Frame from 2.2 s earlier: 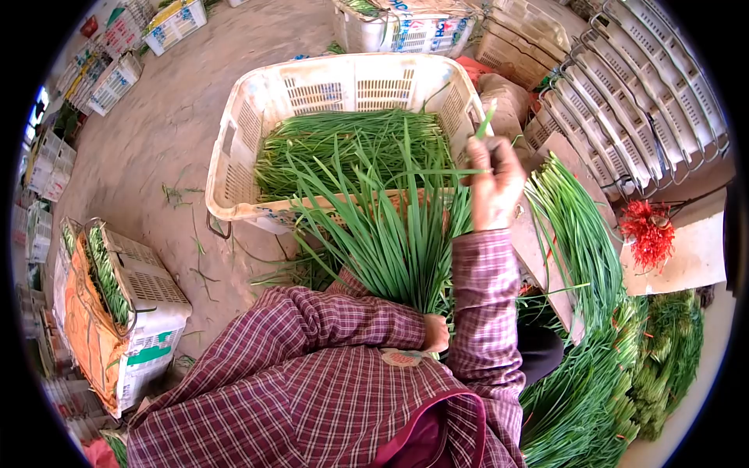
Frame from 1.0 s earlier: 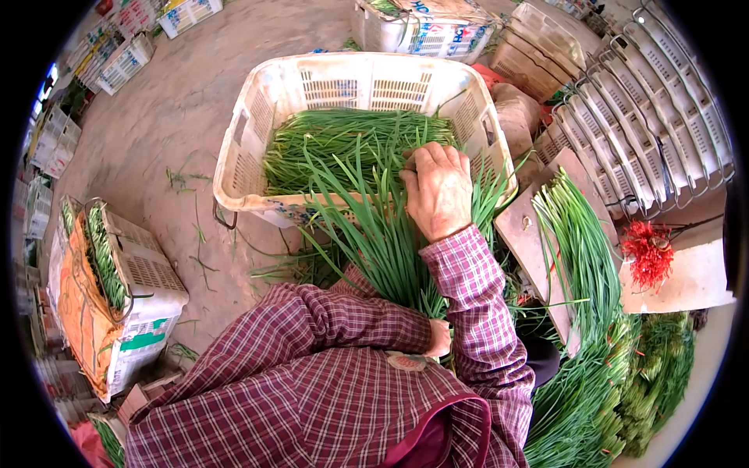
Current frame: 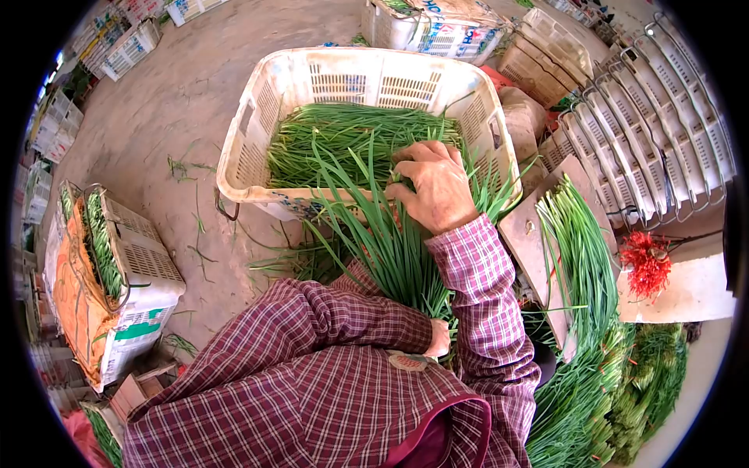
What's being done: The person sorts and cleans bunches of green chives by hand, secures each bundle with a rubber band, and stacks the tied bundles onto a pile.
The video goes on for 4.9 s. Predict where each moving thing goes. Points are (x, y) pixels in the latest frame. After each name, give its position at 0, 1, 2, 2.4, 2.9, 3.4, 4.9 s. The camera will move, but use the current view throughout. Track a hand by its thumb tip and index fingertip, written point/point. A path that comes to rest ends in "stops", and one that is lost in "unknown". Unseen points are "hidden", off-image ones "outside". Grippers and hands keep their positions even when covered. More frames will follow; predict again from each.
bunch of green chives: (396, 248) (395, 253) (391, 258) (385, 253) (413, 253) (538, 163) (524, 130)
left hand: (435, 357)/(449, 345) (429, 364)/(442, 349) (435, 361)/(439, 351) (437, 363)/(438, 354) (453, 360)/(452, 350) outside outside
right hand: (392, 191)/(398, 178) (380, 198)/(389, 193) (356, 209)/(376, 199) (384, 163)/(388, 170) (516, 230)/(508, 207) (604, 347)/(591, 349) (611, 350)/(595, 350)

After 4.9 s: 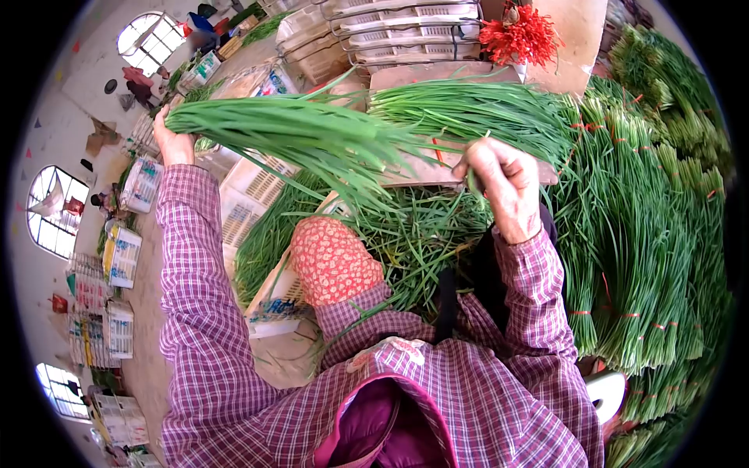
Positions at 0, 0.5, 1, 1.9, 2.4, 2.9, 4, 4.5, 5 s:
bunch of green chives: (287, 131) (270, 153) (271, 161) (264, 164) (270, 166) (318, 151) (304, 186) (340, 159) (436, 81)
left hand: (166, 105)/(177, 103) (159, 129)/(175, 121) (162, 127)/(176, 118) (158, 131)/(166, 129) (178, 110)/(181, 100) (257, 105)/(283, 100) (282, 159)/(277, 138) (285, 157)/(254, 118) (198, 103)/(211, 92)
right hand: (464, 149)/(456, 172) (450, 184)/(454, 189) (384, 202)/(393, 187) (338, 236)/(353, 234) (319, 192)/(359, 61) (326, 191)/(328, 150) (319, 237)/(323, 155) (369, 179)/(344, 130) (478, 108)/(447, 50)

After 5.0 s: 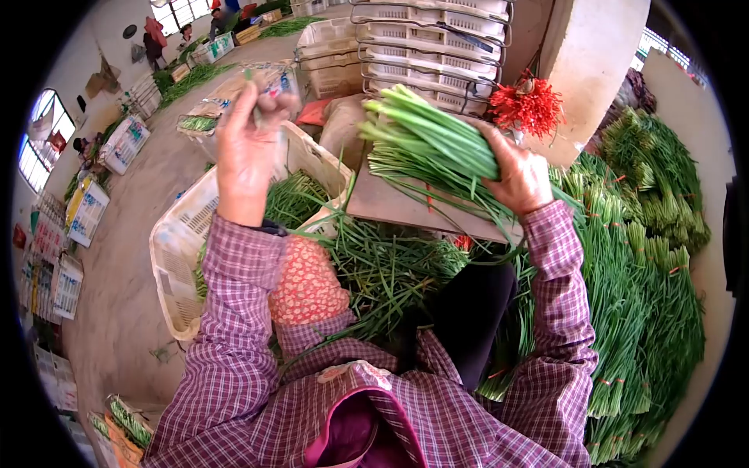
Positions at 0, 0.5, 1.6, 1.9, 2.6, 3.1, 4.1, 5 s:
bunch of green chives: (456, 143) (428, 141) (446, 153) (460, 157) (464, 154) (460, 153) (464, 150) (485, 171)
red tie band: (428, 197) (428, 197) (428, 197) (424, 190) (423, 162) (421, 161) (418, 159) (395, 165)
left hand: (244, 91)/(261, 86) (402, 151)/(407, 92) (410, 173)/(428, 125) (411, 169)/(427, 127) (424, 172)/(427, 127) (421, 169)/(428, 129) (416, 126)/(408, 125) (412, 129)/(408, 128)
right hand: (483, 175)/(475, 120) (445, 148)/(430, 116) (448, 149)/(456, 131) (425, 204)/(440, 205) (422, 148)/(420, 158) (418, 159)/(422, 154) (421, 149)/(423, 145) (414, 152)/(419, 147)

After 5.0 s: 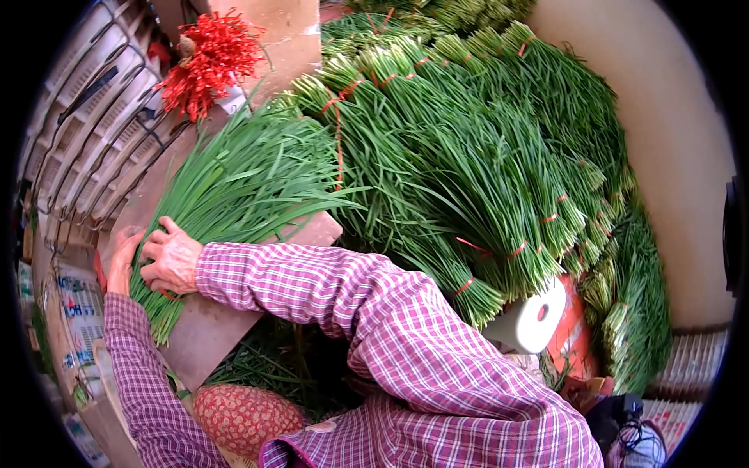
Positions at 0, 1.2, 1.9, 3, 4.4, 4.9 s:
bunch of green chives: (222, 199) (235, 244) (250, 235) (233, 263) (226, 282) (223, 287)
red tie band: (166, 294) hidden hidden (206, 311) (201, 313) (207, 322)
left hand: (143, 230)/(141, 231) (153, 300)/(151, 310) (170, 288)/(167, 281) (187, 302)/(183, 296) (220, 328)/(195, 311) (216, 329)/(196, 312)
right hand: (155, 290)/(152, 280) (196, 361)/(192, 351) (188, 340)/(184, 321) (203, 314)/(205, 302) (204, 320)/(207, 308) (202, 320)/(201, 307)

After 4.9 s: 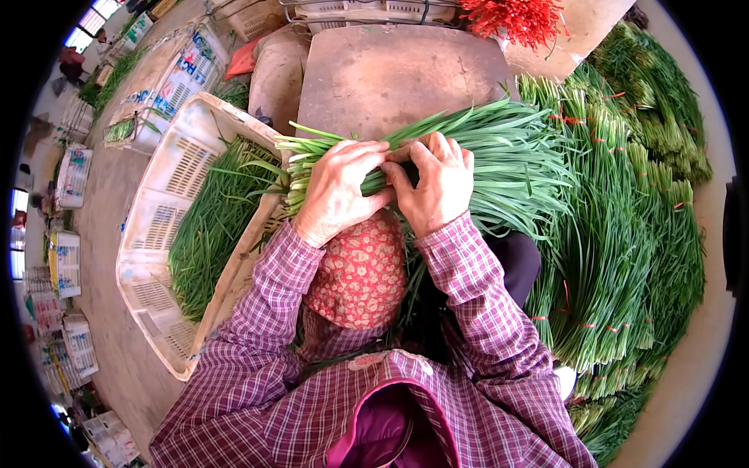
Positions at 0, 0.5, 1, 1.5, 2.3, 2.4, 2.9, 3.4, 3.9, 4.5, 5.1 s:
bunch of green chives: (451, 164) (449, 163) (450, 166) (448, 151) (458, 152) (458, 154) (446, 240) (452, 16) (421, 56) (443, 48) (503, 147)
red tie band: (390, 175) (388, 175) (387, 167) (385, 159) (394, 139) (396, 136) (529, 246) (462, 134) (425, 137) (427, 117) (435, 136)
left hand: (387, 190)/(387, 156) (386, 186)/(383, 157) (382, 188)/(385, 156) (370, 201)/(361, 110) (380, 189)/(382, 117) (375, 173)/(372, 90) (441, 222)/(479, 240) outside (411, 169)/(405, 103) (463, 99)/(444, 53) (415, 203)/(417, 94)
right hand: (388, 168)/(402, 157) (391, 163)/(398, 151) (387, 165)/(395, 155) (386, 129)/(388, 125) (395, 122)/(398, 127) (412, 119)/(410, 124) (595, 234)/(579, 227) (574, 91)/(562, 96) (464, 117)/(458, 118) (473, 105)/(467, 104) (451, 116)/(455, 121)

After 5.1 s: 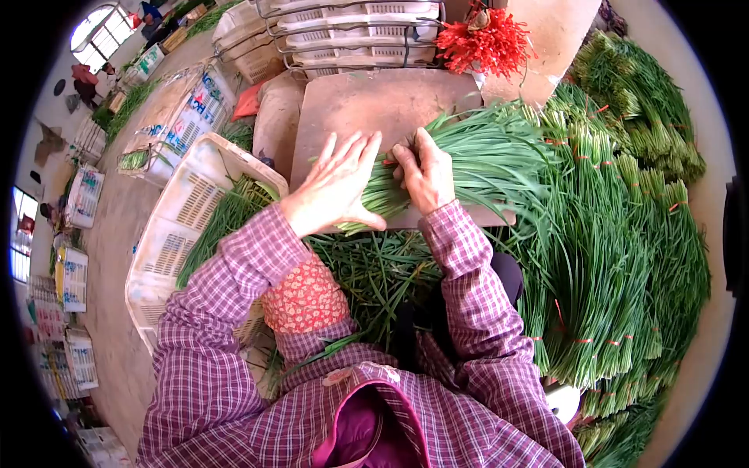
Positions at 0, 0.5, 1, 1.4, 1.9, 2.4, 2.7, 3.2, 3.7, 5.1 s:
bunch of green chives: (451, 166) (441, 164) (438, 151) (444, 163) (445, 159) (451, 162) (451, 161) (449, 161) (448, 161) (443, 175)
red tie band: (390, 164) (401, 165) (405, 150) (401, 165) (401, 160) (402, 159) (403, 159) (403, 166) (408, 168) (404, 175)
left hand: (380, 223)/(373, 131) (357, 218)/(370, 133) (358, 172)/(373, 119) (374, 202)/(382, 132) (384, 189)/(384, 153) (402, 196)/(393, 142) (400, 191)/(396, 145) (401, 195)/(393, 145) (320, 161)/(306, 156) (393, 200)/(397, 145)
right hand: (401, 145)/(405, 150) (395, 115)/(394, 118) (390, 96)/(392, 99) (395, 113)/(396, 117) (396, 109)/(396, 113) (398, 117)/(399, 121) (408, 112)/(404, 110) (401, 127)/(397, 128) (410, 125)/(406, 126) (432, 135)/(439, 139)

